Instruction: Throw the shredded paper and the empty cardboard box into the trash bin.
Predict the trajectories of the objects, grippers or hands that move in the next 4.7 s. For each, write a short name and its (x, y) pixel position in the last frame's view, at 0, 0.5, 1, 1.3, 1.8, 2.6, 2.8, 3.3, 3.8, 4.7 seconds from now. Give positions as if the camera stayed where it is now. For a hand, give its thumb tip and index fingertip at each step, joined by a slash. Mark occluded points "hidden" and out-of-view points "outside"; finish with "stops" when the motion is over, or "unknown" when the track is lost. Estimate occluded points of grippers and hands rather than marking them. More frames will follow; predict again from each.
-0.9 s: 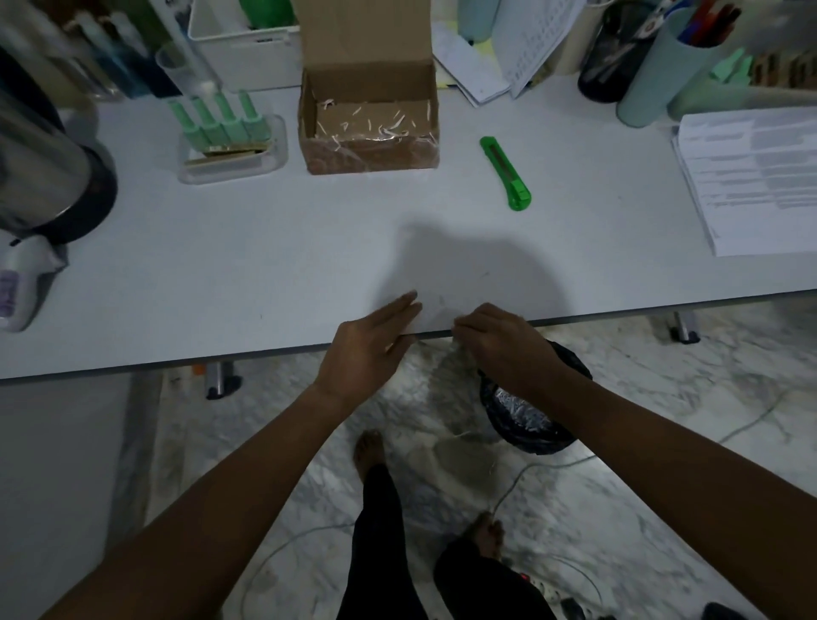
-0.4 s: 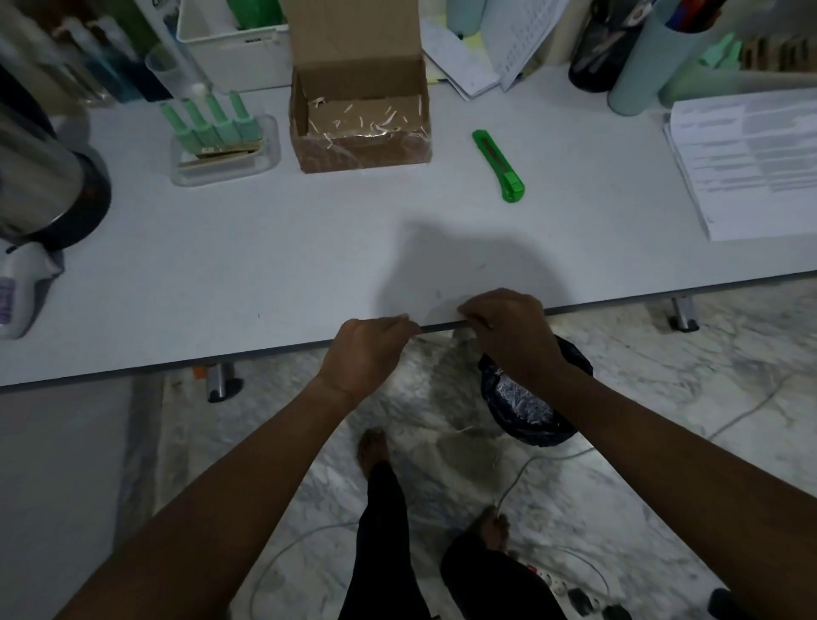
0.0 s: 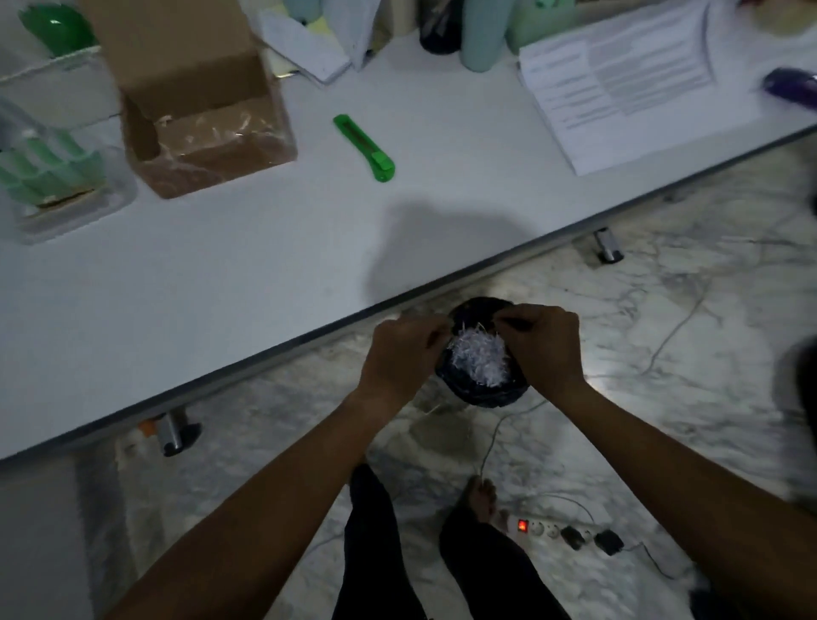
brown cardboard box: (204, 118) (204, 118) (204, 118) (204, 118) (247, 125) (271, 151) (272, 156) (282, 149) (481, 215) (493, 359)
left hand: (442, 335)/(447, 326) (479, 355)/(488, 356) (510, 359)/(511, 331) (486, 255)/(486, 242) (108, 51)/(89, 18) (67, 81)/(99, 81) (133, 127)/(112, 95) (143, 122)/(145, 118) (431, 206)/(381, 176) (476, 352)/(475, 345)
right hand: (503, 320)/(497, 316) (514, 365)/(505, 361) (546, 336)/(542, 330) (509, 211)/(505, 205) (204, 26)/(210, 9) (246, 20)/(237, 37) (247, 93)/(268, 66) (271, 110)/(271, 95) (559, 266)/(579, 234) (522, 372)/(533, 371)

